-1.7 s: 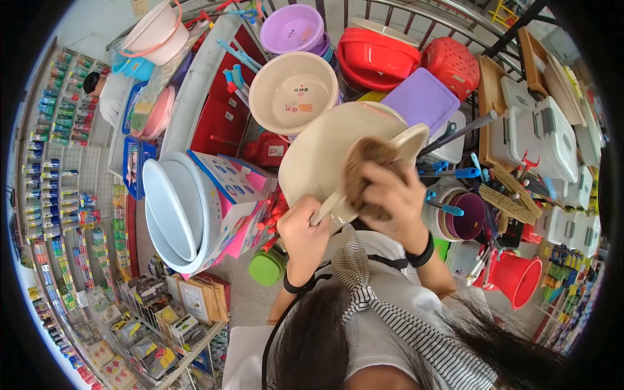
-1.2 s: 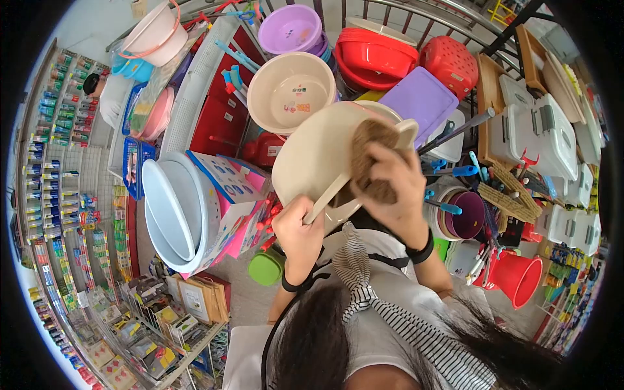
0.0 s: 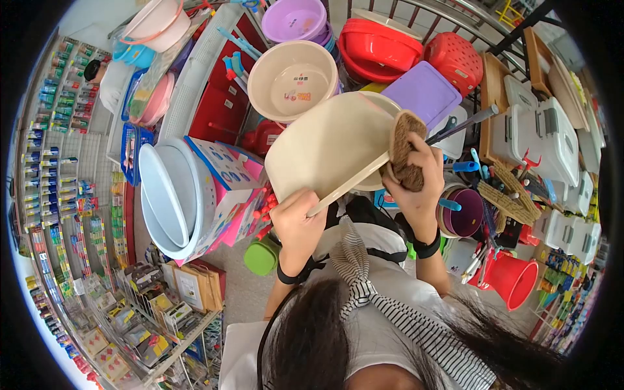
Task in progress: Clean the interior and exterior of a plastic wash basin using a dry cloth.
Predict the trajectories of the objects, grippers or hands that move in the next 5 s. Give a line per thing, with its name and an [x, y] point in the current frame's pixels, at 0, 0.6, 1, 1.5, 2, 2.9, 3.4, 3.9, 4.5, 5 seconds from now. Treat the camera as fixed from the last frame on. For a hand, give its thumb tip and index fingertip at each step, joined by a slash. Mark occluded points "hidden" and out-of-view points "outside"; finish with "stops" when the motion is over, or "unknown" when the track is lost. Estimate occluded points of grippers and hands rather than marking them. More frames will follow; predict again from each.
brown cloth: [408, 150] [402, 153] [407, 158] [391, 148] [386, 146] [388, 150] [398, 145] [370, 165] stops
left hand: [320, 197]/[306, 210] [324, 196]/[311, 208] [316, 190]/[302, 198] [313, 194]/[306, 198] [308, 193]/[301, 201] [310, 188]/[298, 199] [310, 191]/[298, 200] [325, 188]/[316, 191] [317, 192]/[302, 204] [309, 182]/[302, 189]
right hand: [383, 172]/[402, 163] [383, 178]/[398, 167] [392, 173]/[411, 160] [373, 173]/[387, 160] [370, 170]/[382, 157] [373, 167]/[389, 154] [382, 163]/[398, 150] [364, 193]/[365, 178] [357, 195]/[361, 184] [365, 180]/[374, 168]

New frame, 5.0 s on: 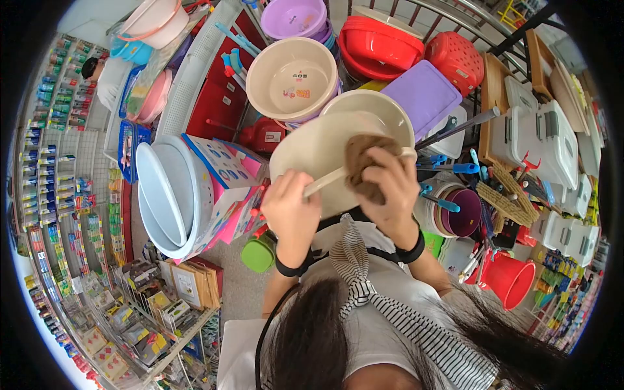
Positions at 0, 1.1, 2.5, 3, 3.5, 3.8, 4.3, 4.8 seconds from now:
beige plastic wash basin: [330, 159] [324, 146] [324, 145] [320, 148] [314, 143] [327, 140] [318, 144] [323, 139]
brown cloth: [370, 166] [369, 166] [353, 166] [384, 160] [381, 156] [383, 160] [416, 160] [388, 179]
left hand: [308, 184]/[301, 191] [309, 185]/[301, 188] [296, 190]/[293, 191] [296, 187]/[292, 190] [301, 188]/[296, 193] [294, 189]/[282, 196] [268, 195]/[254, 210] [284, 175]/[250, 163]
right hand: [365, 182]/[375, 171] [361, 183]/[369, 170] [343, 189]/[349, 179] [374, 174]/[389, 160] [364, 179]/[375, 167] [364, 176]/[382, 165] [400, 167]/[422, 155] [383, 176]/[397, 166]

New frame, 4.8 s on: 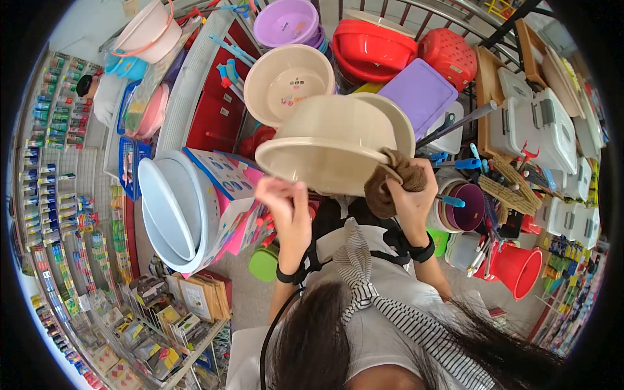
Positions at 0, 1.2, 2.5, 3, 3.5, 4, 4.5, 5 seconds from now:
beige plastic wash basin: [328, 146] [293, 137] [289, 163] [294, 140] [326, 112] [327, 109] [326, 106] [338, 128]
brown cloth: [394, 181] [334, 154] [388, 179] [376, 160] [356, 149] [375, 186] [362, 194] [330, 213]
left hand: [293, 185]/[258, 176] [274, 193]/[277, 172] [244, 188]/[256, 169] [302, 190]/[282, 167] [312, 202]/[312, 179] [306, 215]/[313, 198] [294, 206]/[303, 186] [319, 235]/[318, 175]
right hand: [389, 179]/[402, 168] [334, 190]/[317, 162] [386, 178]/[386, 149] [369, 178]/[373, 146] [351, 184]/[342, 155] [353, 215]/[358, 182] [341, 207]/[354, 185] [317, 236]/[319, 223]

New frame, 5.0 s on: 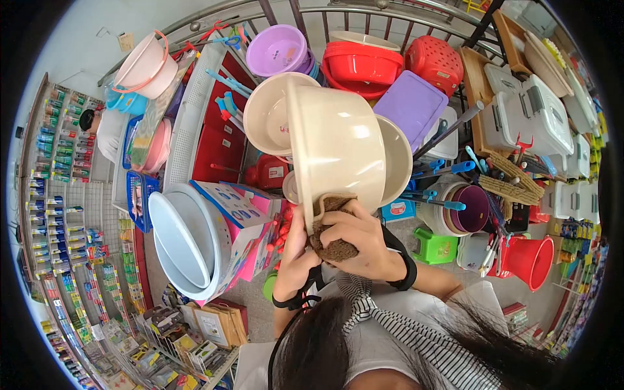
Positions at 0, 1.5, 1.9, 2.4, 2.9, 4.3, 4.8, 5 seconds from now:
beige plastic wash basin: [333, 151] [311, 161] [317, 164] [324, 159] [339, 149] [332, 151] [353, 145] [343, 157]
brown cloth: [333, 229] [359, 200] [373, 190] [374, 196] [351, 203] [374, 195] [359, 218] [346, 243]
left hand: [325, 251]/[319, 196] [306, 221]/[299, 220] [321, 234]/[324, 225] [333, 229]/[334, 218] [345, 229]/[340, 202] [325, 240]/[334, 219] [339, 232]/[327, 190] [328, 201]/[294, 171]
right hand: [324, 251]/[324, 239] [357, 211]/[358, 199] [358, 183]/[369, 158] [359, 188]/[368, 173] [348, 222]/[351, 210] [357, 196]/[369, 175] [344, 226]/[354, 215] [338, 259]/[339, 251]

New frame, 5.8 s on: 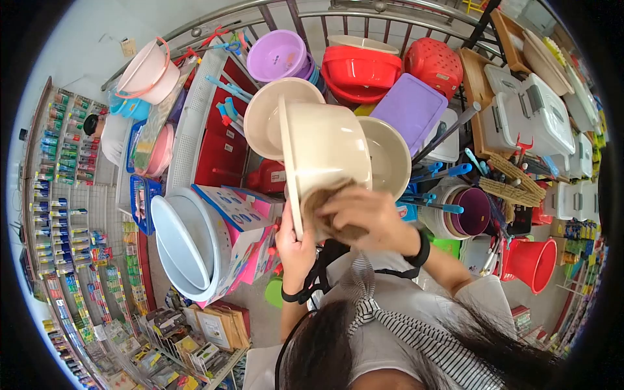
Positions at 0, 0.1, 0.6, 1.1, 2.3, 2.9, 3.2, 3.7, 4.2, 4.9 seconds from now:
beige plastic wash basin: [325, 161] [322, 167] [324, 162] [333, 148] [337, 163] [338, 175] [334, 178] [332, 165] [324, 157] [326, 166]
brown cloth: [334, 211] [349, 188] [351, 203] [352, 208] [352, 198] [383, 166] [375, 187] [375, 197] [335, 233] [341, 192]
left hand: [307, 214]/[289, 191] [316, 219]/[296, 196] [331, 228]/[315, 194] [330, 240]/[328, 200] [332, 220]/[313, 188] [330, 234]/[309, 204] [329, 232]/[305, 201] [340, 239]/[341, 205] [308, 200]/[308, 182] [332, 219]/[320, 205]
right hand: [338, 223]/[342, 221] [346, 197]/[351, 186] [337, 205]/[346, 186] [340, 215]/[350, 202] [352, 212]/[354, 200] [375, 151]/[379, 137] [371, 192]/[377, 177] [357, 188]/[370, 175] [334, 253]/[329, 246] [335, 199]/[339, 185]

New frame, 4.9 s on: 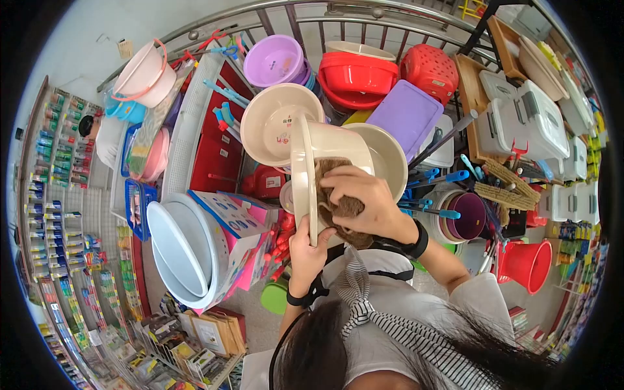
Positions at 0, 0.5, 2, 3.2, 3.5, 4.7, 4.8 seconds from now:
beige plastic wash basin: [327, 174] [332, 171] [308, 162] [333, 192] [326, 179] [324, 169] [326, 168]
brown cloth: [343, 200] [347, 209] [328, 196] [371, 177] [375, 188] [346, 206] [343, 209]
left hand: [333, 227]/[322, 213] [332, 228]/[320, 213] [303, 208]/[298, 194] [316, 246]/[309, 234] [335, 245]/[330, 229] [318, 218]/[310, 204] [315, 216]/[308, 205]
right hand: [338, 207]/[342, 193] [341, 225]/[340, 208] [333, 209]/[334, 199] [362, 163]/[365, 148] [353, 178]/[362, 162] [352, 214]/[355, 206] [345, 230]/[347, 224]

